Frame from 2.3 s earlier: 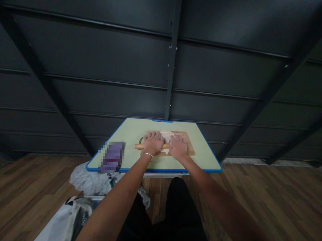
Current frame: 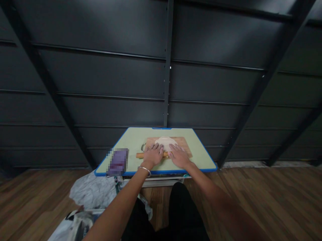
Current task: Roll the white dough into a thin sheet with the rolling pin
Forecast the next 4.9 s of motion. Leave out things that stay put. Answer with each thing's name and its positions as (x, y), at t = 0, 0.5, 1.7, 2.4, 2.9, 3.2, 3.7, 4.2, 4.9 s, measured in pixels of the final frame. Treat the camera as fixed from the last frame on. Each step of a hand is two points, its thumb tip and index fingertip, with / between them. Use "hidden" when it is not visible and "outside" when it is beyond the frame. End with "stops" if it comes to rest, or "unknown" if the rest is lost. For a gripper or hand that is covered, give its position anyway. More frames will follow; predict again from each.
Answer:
wooden rolling pin: (160, 155) (160, 153) (159, 149) (159, 148) (159, 147) (159, 147) stops
left hand: (162, 149)/(162, 146) (161, 145)/(161, 144) (160, 139)/(159, 142) (159, 137)/(159, 140) (159, 135)/(158, 138) stops
right hand: (169, 153)/(169, 145) (168, 148)/(167, 142) (165, 143)/(167, 139) (165, 141)/(166, 139) (167, 139)/(167, 140) (167, 137)/(168, 138) (168, 134)/(170, 138) (168, 133)/(170, 137) (166, 135)/(168, 136)

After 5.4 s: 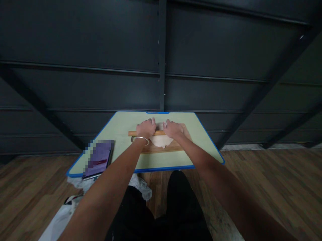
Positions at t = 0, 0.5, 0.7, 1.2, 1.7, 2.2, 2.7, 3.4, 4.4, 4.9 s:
wooden rolling pin: (155, 133) (156, 133) (156, 133) (156, 130) (156, 129) (156, 128) (158, 128) (159, 126) (155, 130) (154, 136)
left hand: (154, 120)/(152, 125) (156, 122)/(154, 126) (155, 121)/(153, 124) (154, 116)/(151, 122) (153, 113)/(151, 122) (153, 110)/(150, 119) (158, 116)/(152, 123) (156, 112)/(151, 120) (149, 129)/(149, 130) (145, 143)/(146, 135)
right hand: (164, 124)/(168, 125) (164, 122)/(167, 124) (164, 121)/(167, 124) (164, 116)/(168, 122) (165, 114)/(168, 119) (165, 113)/(167, 118) (163, 112)/(166, 117) (160, 112)/(163, 119) unknown

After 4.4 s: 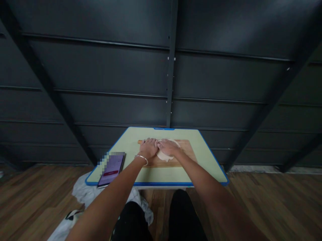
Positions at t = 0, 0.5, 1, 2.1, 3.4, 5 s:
wooden rolling pin: (162, 145) (160, 150) (184, 145) (185, 145) (186, 145) (179, 142)
left hand: (157, 143)/(156, 144) (153, 156)/(153, 149) (176, 157)/(172, 148) (180, 149)/(178, 147) (177, 159)/(181, 159) (159, 147)/(157, 150)

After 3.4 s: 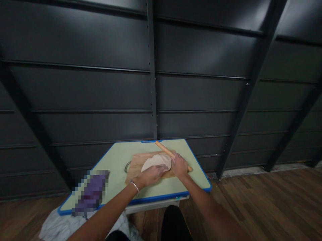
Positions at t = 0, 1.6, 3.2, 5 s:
wooden rolling pin: (173, 156) (166, 154) (155, 167) (155, 162)
left hand: (164, 172)/(169, 172) (146, 161)/(144, 164) (148, 162)/(147, 158) (150, 153)/(149, 154)
right hand: (174, 158)/(174, 153) (167, 158)/(165, 153) (161, 159)/(161, 158) (160, 151)/(163, 153)

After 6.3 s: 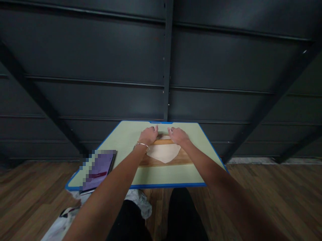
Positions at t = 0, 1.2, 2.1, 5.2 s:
left hand: (158, 126)/(154, 132) (160, 121)/(157, 126) (159, 118)/(155, 124) (158, 133)/(154, 132)
right hand: (168, 129)/(172, 133) (169, 122)/(172, 128) (165, 121)/(168, 128) (169, 133)/(173, 135)

